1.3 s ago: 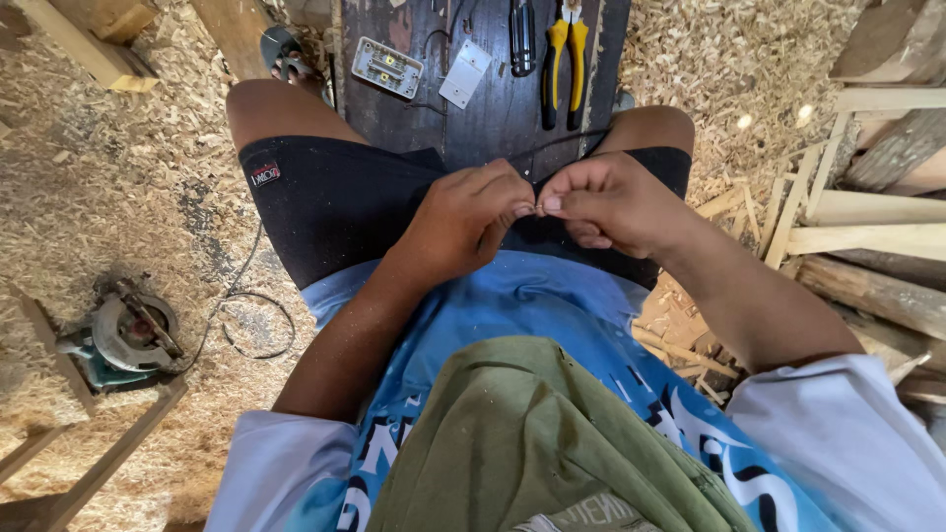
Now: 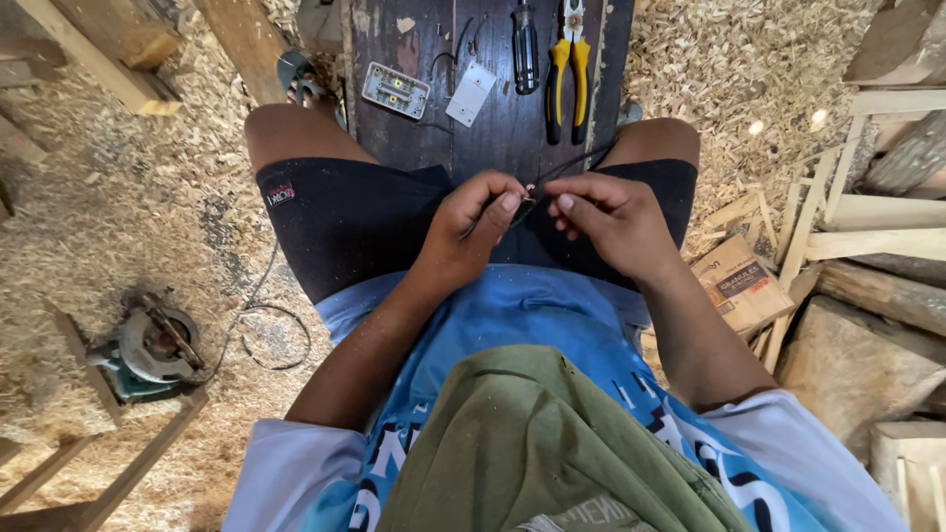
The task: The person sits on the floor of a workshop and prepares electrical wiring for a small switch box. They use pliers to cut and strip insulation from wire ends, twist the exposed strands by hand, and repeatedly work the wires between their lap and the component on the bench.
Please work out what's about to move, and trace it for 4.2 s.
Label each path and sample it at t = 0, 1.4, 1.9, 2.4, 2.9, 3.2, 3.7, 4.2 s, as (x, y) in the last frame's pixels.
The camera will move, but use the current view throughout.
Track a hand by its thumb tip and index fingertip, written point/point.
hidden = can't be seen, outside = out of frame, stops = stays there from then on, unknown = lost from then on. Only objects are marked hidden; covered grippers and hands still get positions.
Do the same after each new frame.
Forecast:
black electrical wire: (532, 192) (529, 202) (535, 202) (529, 210) (528, 204) (523, 197) (522, 194) (513, 191)
left hand: (513, 199)/(519, 201) (522, 207)/(521, 206) (507, 240)/(522, 216) (519, 213)/(516, 214) (518, 215)/(517, 212) (513, 203)/(512, 201) (512, 197)/(512, 196) (502, 189)/(502, 187)
right hand: (565, 200)/(551, 191) (540, 211)/(548, 202) (549, 194)/(553, 212) (537, 224)/(535, 202) (532, 210)/(540, 211) (540, 200)/(539, 203) (526, 208)/(530, 206) (537, 198)/(516, 194)

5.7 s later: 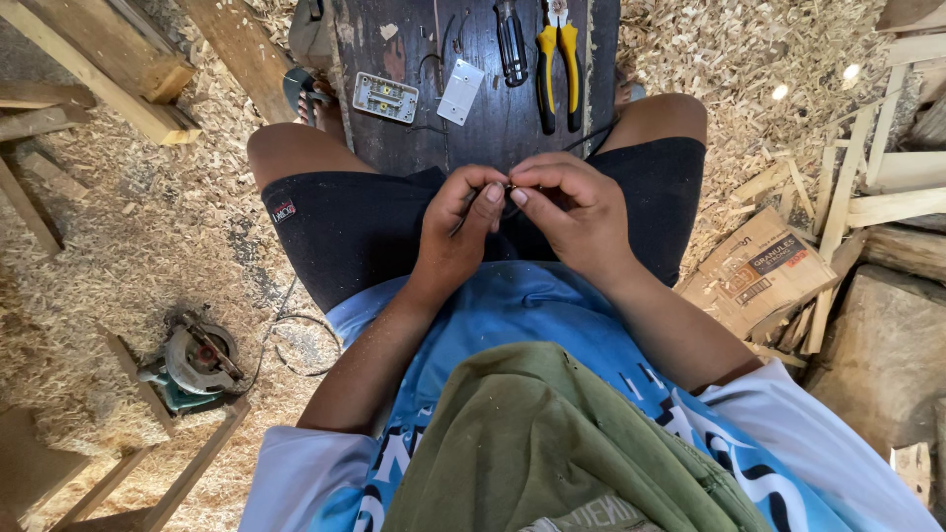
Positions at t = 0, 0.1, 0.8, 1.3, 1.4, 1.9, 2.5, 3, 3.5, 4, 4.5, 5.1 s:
left hand: (497, 191)/(505, 183) (498, 192)/(506, 184) (496, 199)/(501, 193) (499, 200)/(507, 177) (499, 201)/(509, 176) (496, 200)/(506, 174) (496, 200)/(506, 173) (496, 199)/(502, 178) (498, 191)/(508, 164) (498, 178)/(509, 160) (486, 198)/(490, 184) (491, 210)/(493, 193)
right hand: (519, 195)/(518, 182) (517, 198)/(517, 182) (511, 198)/(512, 183) (515, 196)/(507, 174) (514, 197)/(505, 175) (510, 200)/(495, 180) (510, 198)/(496, 180) (510, 198)/(496, 182) (507, 194)/(492, 182) (511, 187)/(491, 175) (512, 198)/(507, 172) (511, 197)/(508, 199)

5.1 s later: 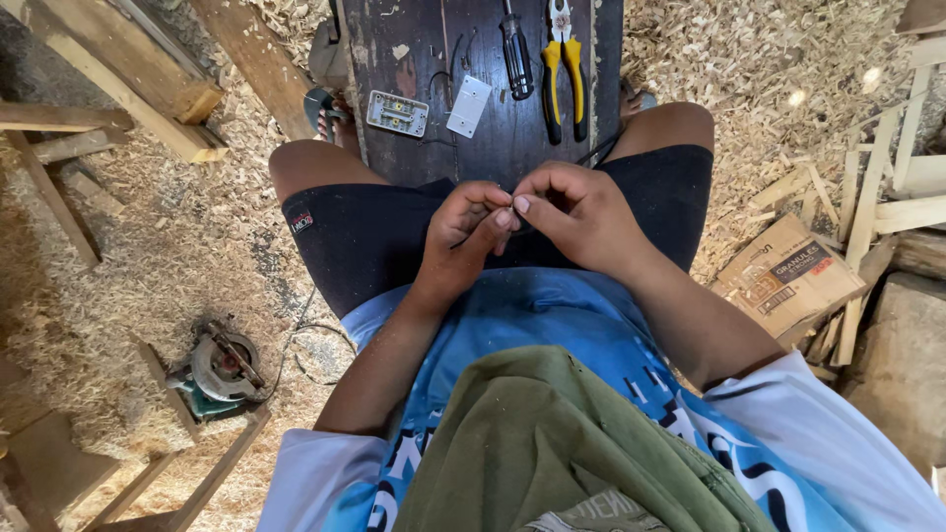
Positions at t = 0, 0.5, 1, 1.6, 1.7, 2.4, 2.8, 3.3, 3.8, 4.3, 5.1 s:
left hand: (503, 216)/(504, 200) (502, 213)/(507, 193) (501, 211)/(506, 193) (509, 207)/(513, 187) (511, 206)/(514, 185) (515, 204)/(518, 181) (518, 200)/(519, 177) (524, 201)/(520, 173) (524, 202)/(518, 180) (523, 209)/(520, 188) (520, 215)/(522, 193)
right hand: (521, 203)/(519, 205) (523, 208)/(521, 202) (522, 211)/(523, 195) (522, 211)/(511, 194) (524, 210)/(515, 191) (527, 209)/(509, 191) (526, 193)/(511, 182) (529, 186)/(519, 184) (527, 188)/(521, 187) (530, 193)/(530, 183) (536, 202)/(514, 185)

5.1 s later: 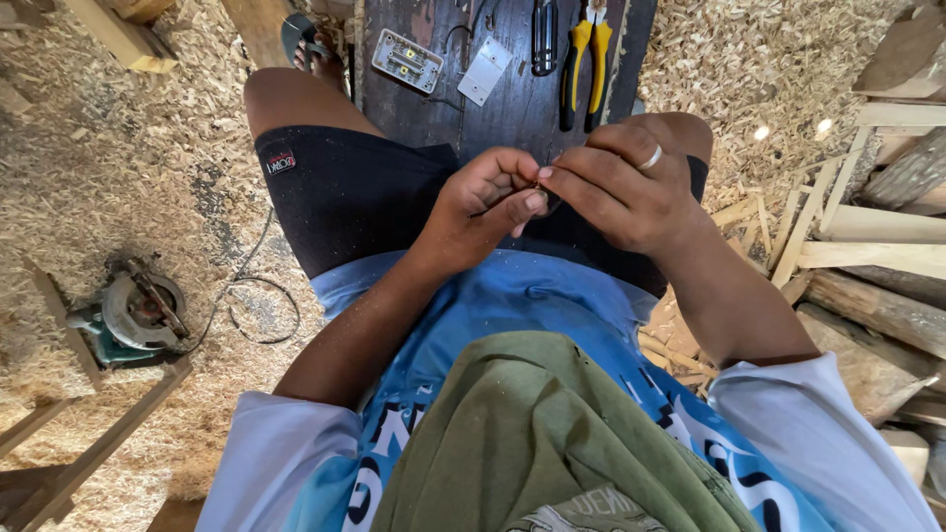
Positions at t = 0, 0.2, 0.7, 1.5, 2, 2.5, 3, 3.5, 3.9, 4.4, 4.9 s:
left hand: (534, 198)/(539, 176) (534, 197)/(539, 178) (533, 201)/(538, 184) (530, 197)/(527, 181) (530, 203)/(532, 180) (533, 203)/(532, 184) (538, 202)/(541, 182) (540, 203)/(540, 184) (539, 203)/(545, 187) (545, 202)/(540, 186) (550, 214)/(547, 191)
right hand: (561, 189)/(547, 167) (564, 194)/(548, 170) (553, 195)/(549, 179) (556, 189)/(549, 184) (554, 192)/(542, 181) (558, 194)/(548, 178) (554, 185)/(553, 175) (554, 181)/(550, 178) (556, 186)/(553, 185) (559, 190)/(563, 185) (572, 200)/(568, 197)

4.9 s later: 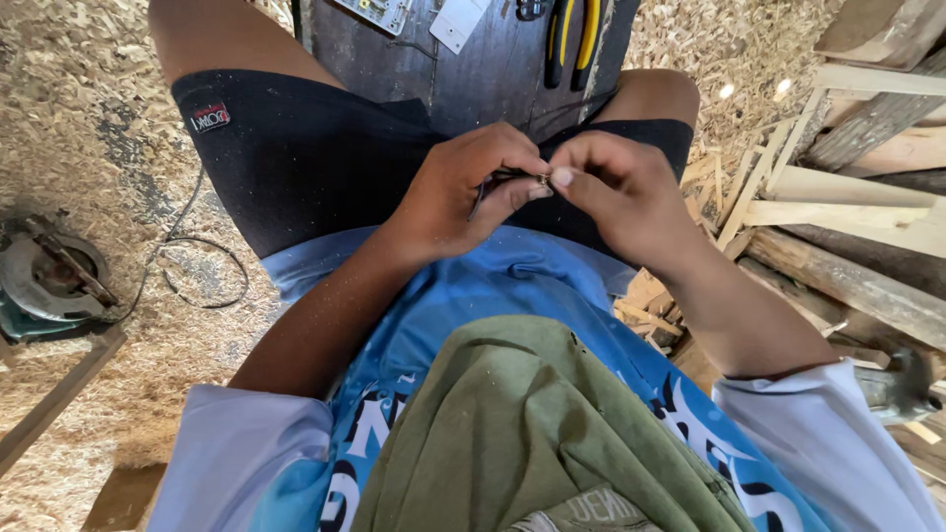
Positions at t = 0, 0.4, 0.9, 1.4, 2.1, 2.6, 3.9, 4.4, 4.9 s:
black electrical wire: (544, 177) (524, 176) (542, 174) (548, 183) (543, 192) (521, 136) (524, 163) (525, 162) (530, 182)
yellow and black pliers: (575, 24) (575, 24) (575, 24) (575, 24) (575, 24) outside (601, 217) (605, 215) (592, 250)
left hand: (541, 192)/(540, 168) (530, 192)/(536, 174) (541, 188)/(534, 173) (539, 197)/(538, 178) (536, 202)/(538, 187) (516, 157)/(510, 139) (515, 184)/(519, 164) (518, 185)/(517, 165) (520, 205)/(521, 189)
right hand: (562, 174)/(557, 171) (568, 193)/(533, 168) (558, 180)/(558, 163) (564, 187)/(556, 171) (550, 184)/(544, 195) (547, 37)/outside (615, 259)/(596, 216) (619, 254)/(601, 207) (615, 264)/(569, 266)

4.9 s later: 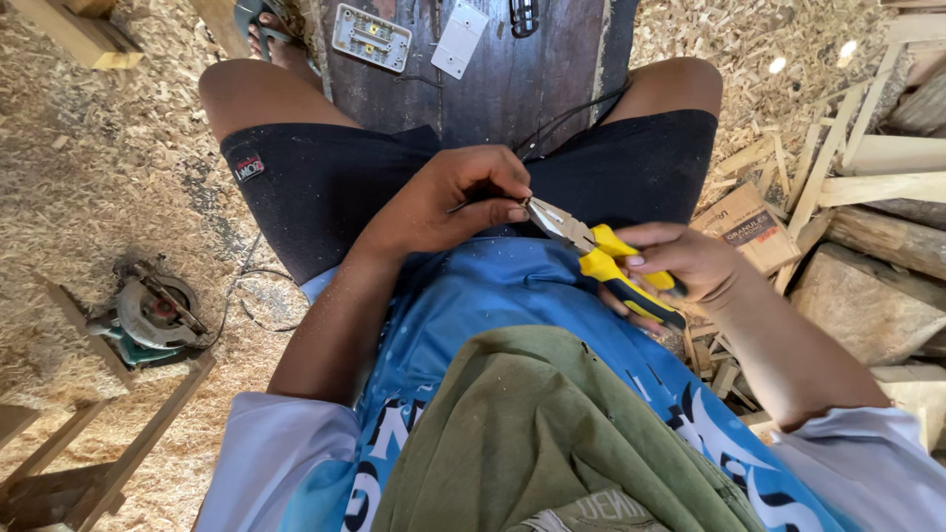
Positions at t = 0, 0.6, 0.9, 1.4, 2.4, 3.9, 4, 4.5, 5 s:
black electrical wire: (528, 192) (519, 189) (517, 180) (521, 172) (487, 142) (494, 145) (492, 146) (496, 155) hidden
yellow and black pliers: (596, 253) (577, 263) (581, 248) (591, 243) outside (586, 6) stops
left hand: (520, 215)/(520, 200) (509, 214)/(511, 199) (508, 202)/(511, 191) (506, 190)/(510, 176) (476, 142)/(475, 126) (483, 154)/(486, 141) (484, 156)/(485, 142) (490, 163)/(489, 153) (480, 156)/(486, 152)
right hand: (631, 264)/(586, 269) (596, 313)/(576, 257) (613, 275)/(575, 258) (632, 239)/(578, 260) (571, 16)/outside (500, 150)/(507, 142) (501, 150)/(508, 143) (499, 163)/(510, 154) (504, 161)/(509, 155)

